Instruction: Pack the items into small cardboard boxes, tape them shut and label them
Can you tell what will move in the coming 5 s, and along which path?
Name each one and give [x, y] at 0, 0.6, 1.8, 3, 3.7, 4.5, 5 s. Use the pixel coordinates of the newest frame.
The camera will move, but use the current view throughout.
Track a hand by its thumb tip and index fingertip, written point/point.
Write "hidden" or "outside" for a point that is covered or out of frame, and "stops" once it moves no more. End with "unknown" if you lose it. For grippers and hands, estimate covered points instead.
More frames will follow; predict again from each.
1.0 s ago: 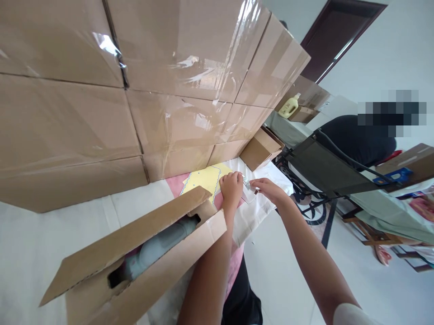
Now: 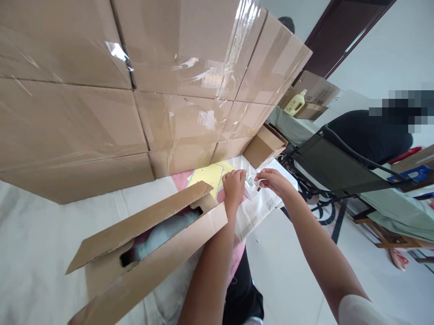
left hand: [244, 171]/[247, 174] [243, 171]/[246, 174] [245, 172]/[247, 174] [251, 184]/[250, 173] stops
right hand: [254, 175]/[262, 176] [252, 179]/[251, 174] [257, 178]/[258, 176] [261, 183]/[263, 180] [264, 187]/[267, 184] [266, 195]/[271, 192] [264, 197]/[269, 194]

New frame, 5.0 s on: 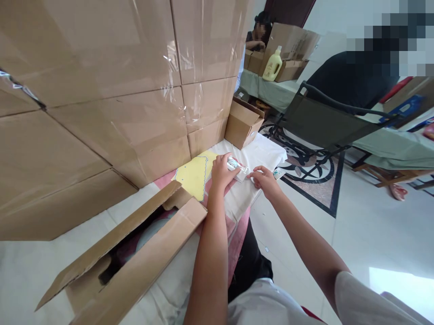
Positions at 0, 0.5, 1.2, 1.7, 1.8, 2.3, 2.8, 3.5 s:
left hand: [238, 169]/[232, 155] [236, 164]/[233, 156] [236, 164]/[232, 158] [246, 174]/[248, 170] [248, 176]/[251, 173] stops

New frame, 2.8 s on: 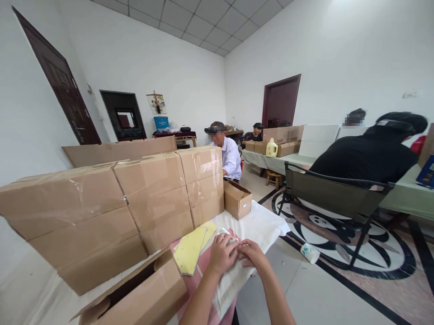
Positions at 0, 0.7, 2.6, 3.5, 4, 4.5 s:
small cardboard box: [139, 293] [139, 293] [139, 293] [137, 301] stops

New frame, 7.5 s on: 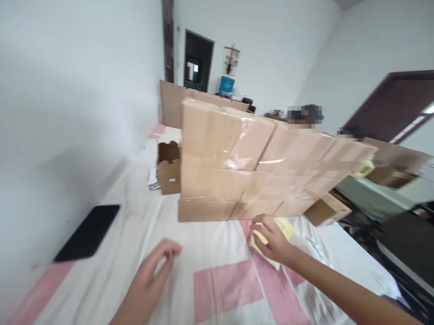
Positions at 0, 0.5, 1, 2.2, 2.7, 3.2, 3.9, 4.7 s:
small cardboard box: [169, 167] [168, 163] [163, 167] [253, 294] [294, 296] [313, 310] outside outside
white and green carton: [153, 180] [146, 178] [141, 178] hidden [233, 260] outside [291, 315] [284, 309]
right hand: [257, 236]/[251, 231] [151, 173]/[164, 158] [148, 179]/[153, 171] [257, 309]/[238, 283] [323, 300]/[324, 307] [339, 316]/[330, 313] outside outside

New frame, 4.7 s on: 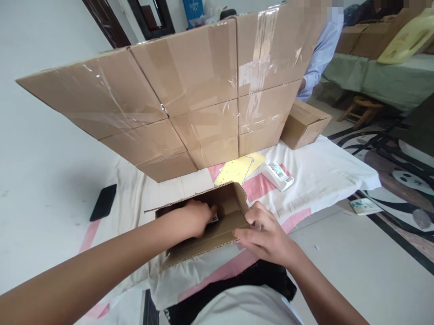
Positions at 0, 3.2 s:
small cardboard box: [203, 224] [200, 208]
white and green carton: [212, 216] [201, 214]
left hand: [197, 230]/[214, 212] [160, 235]/[134, 206]
right hand: [241, 233]/[237, 238] [220, 226]/[222, 200]

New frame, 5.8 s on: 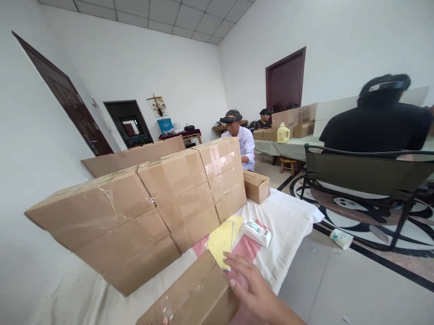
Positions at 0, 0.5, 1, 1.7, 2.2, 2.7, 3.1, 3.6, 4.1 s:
small cardboard box: [190, 296] [186, 304] [180, 315] stops
right hand: [234, 279]/[225, 261] [261, 240]/[258, 227] unknown

